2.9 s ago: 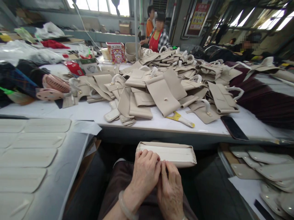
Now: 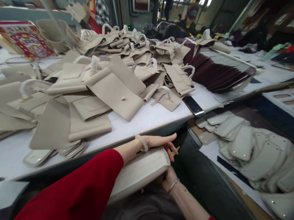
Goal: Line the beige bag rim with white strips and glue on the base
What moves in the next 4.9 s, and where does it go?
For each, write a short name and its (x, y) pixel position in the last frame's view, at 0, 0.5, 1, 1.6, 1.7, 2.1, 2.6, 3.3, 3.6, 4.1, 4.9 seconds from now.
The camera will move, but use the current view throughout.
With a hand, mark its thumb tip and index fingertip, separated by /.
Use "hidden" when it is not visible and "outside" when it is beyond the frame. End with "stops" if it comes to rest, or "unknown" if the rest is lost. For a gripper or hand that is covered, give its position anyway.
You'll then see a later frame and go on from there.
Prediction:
beige handbag: (138, 174) (136, 171) (134, 172) (137, 172) (137, 171) (136, 170) (133, 171) (130, 174) (134, 178) (140, 175) (141, 175)
yellow scraper with taped handle: hidden hidden (186, 164) (175, 181) (174, 182) (173, 180) (168, 178) (155, 175) (187, 185) (158, 143) (177, 158)
left hand: (176, 134)/(178, 156) (180, 147)/(171, 166) (164, 167)/(175, 164) (167, 166)/(176, 159) (168, 165)/(176, 158) (167, 164)/(176, 155) (165, 162)/(177, 151) (159, 158)/(171, 144) (159, 149)/(161, 149) (160, 148)/(160, 156) (162, 153)/(156, 142)

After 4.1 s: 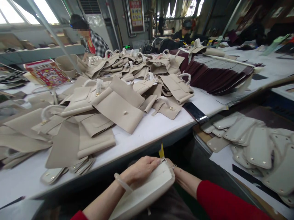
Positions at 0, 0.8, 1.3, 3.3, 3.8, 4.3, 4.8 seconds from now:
beige handbag: (143, 191) (144, 191) (145, 188) hidden hidden (121, 198) (123, 199)
yellow scraper with taped handle: (162, 154) (182, 170) (172, 156) (124, 174) (101, 185) (105, 187) (107, 186)
left hand: (161, 160)/(163, 168) (164, 166)/(159, 153) (165, 162)/(160, 149) unknown
right hand: (155, 154)/(153, 158) (180, 167)/(182, 169) (159, 149)/(168, 149) (107, 175)/(122, 171) (79, 208)/(99, 184) (83, 206)/(101, 186) (85, 202)/(103, 186)

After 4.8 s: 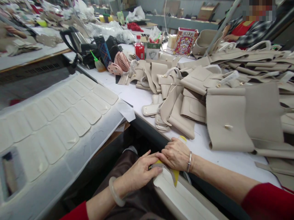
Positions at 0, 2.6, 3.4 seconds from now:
beige handbag: (183, 198) (196, 206) (202, 216)
yellow scraper with taped handle: (174, 166) (149, 190) (157, 199)
left hand: (162, 170)/(168, 167) (158, 144)/(168, 150) (189, 173)/(178, 170)
right hand: (158, 154)/(167, 158) (155, 176)/(143, 174) (167, 184)/(148, 188)

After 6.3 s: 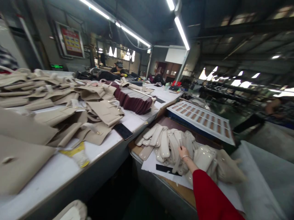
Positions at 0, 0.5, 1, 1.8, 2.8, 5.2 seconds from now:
beige studded base panel: hidden (195, 161) outside outside outside hidden

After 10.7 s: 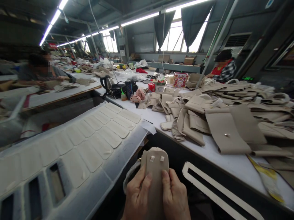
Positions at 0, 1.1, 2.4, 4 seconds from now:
beige handbag: (153, 180) (159, 190) (155, 193) hidden
beige studded base panel: (156, 188) (165, 198) (166, 196) hidden
left hand: (150, 174)/(151, 161) (164, 176)/(165, 187) (174, 189)/(173, 166) unknown
right hand: (164, 172)/(160, 179) (176, 184)/(171, 194) (175, 174)/(172, 172) unknown

